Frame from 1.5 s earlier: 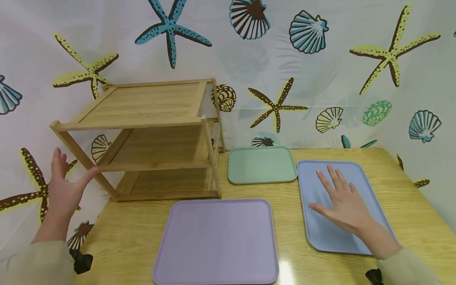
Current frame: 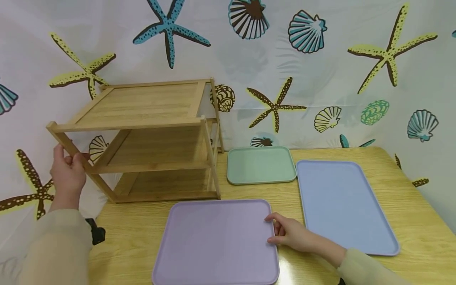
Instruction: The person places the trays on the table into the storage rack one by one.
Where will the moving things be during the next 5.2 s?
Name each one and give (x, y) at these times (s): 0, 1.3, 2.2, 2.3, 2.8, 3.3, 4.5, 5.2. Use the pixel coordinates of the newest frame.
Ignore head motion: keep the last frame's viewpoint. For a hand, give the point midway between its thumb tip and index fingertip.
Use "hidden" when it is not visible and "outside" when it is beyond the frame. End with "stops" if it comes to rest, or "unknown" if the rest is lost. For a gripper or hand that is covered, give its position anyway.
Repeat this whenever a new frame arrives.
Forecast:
purple tray: (218, 240) (230, 233) (280, 208) (287, 202) (300, 161) (295, 125) (204, 101) (174, 104)
right hand: (251, 221) (262, 209) (309, 188) (315, 184) (330, 154) (331, 127) (246, 93) (216, 99)

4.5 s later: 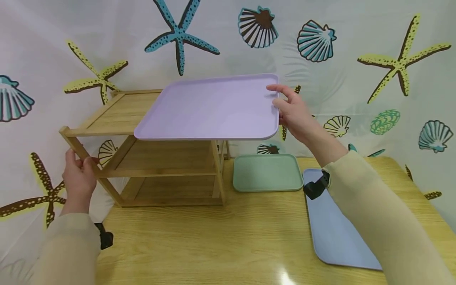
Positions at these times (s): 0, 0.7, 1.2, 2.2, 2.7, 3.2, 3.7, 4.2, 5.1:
purple tray: (212, 108) (183, 110) (172, 109) (160, 108) (151, 104) stops
small green tray: (267, 173) (267, 173) (267, 173) (267, 173) (267, 173) (267, 173) (267, 173) (267, 173) (267, 197)
right hand: (254, 100) (224, 106) (215, 105) (190, 123) (183, 116) (197, 118) (249, 170) (257, 179) (256, 208)

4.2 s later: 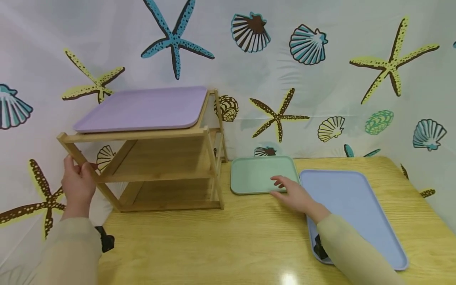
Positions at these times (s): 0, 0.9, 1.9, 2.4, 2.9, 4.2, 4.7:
small green tray: (264, 174) (263, 198) (252, 237) (252, 236) (252, 237) (259, 241) (252, 231)
right hand: (254, 181) (254, 210) (254, 246) (270, 205) (267, 210) (276, 211) (276, 213)

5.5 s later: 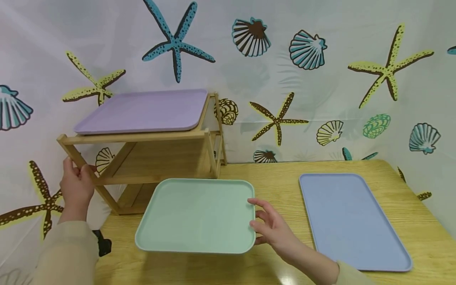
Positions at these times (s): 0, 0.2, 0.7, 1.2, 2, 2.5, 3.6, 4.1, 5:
small green tray: (199, 215) (188, 210) (165, 202) (160, 190) (157, 176) (159, 173) (166, 157) stops
right hand: (235, 203) (224, 200) (202, 194) (191, 183) (181, 179) (178, 189) (184, 165) (191, 179) (302, 204)

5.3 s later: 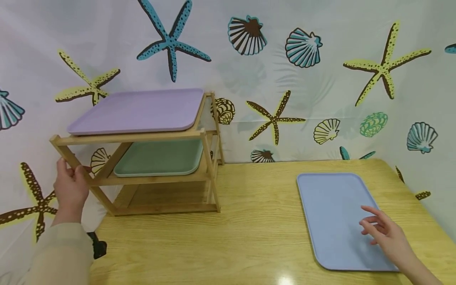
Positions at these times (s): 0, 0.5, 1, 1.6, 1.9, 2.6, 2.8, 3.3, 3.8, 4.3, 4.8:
blue tray: (346, 218) (346, 218) (344, 218) (321, 219) (309, 221) (309, 222) (308, 222) (302, 212) (296, 209) stops
right hand: (334, 207) (357, 213) (356, 218) (331, 206) (321, 200) (332, 236) (321, 240) (314, 231) (318, 217) (316, 219) (318, 213)

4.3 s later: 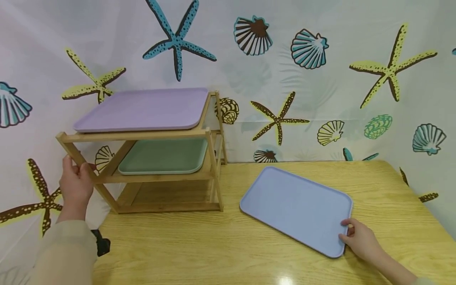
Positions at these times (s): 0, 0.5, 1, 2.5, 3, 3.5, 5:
blue tray: (298, 210) (300, 207) (299, 211) (266, 244) (222, 248) (181, 249) (167, 214)
right hand: (318, 220) (321, 214) (326, 214) (302, 233) (261, 235) (223, 234) (199, 210)

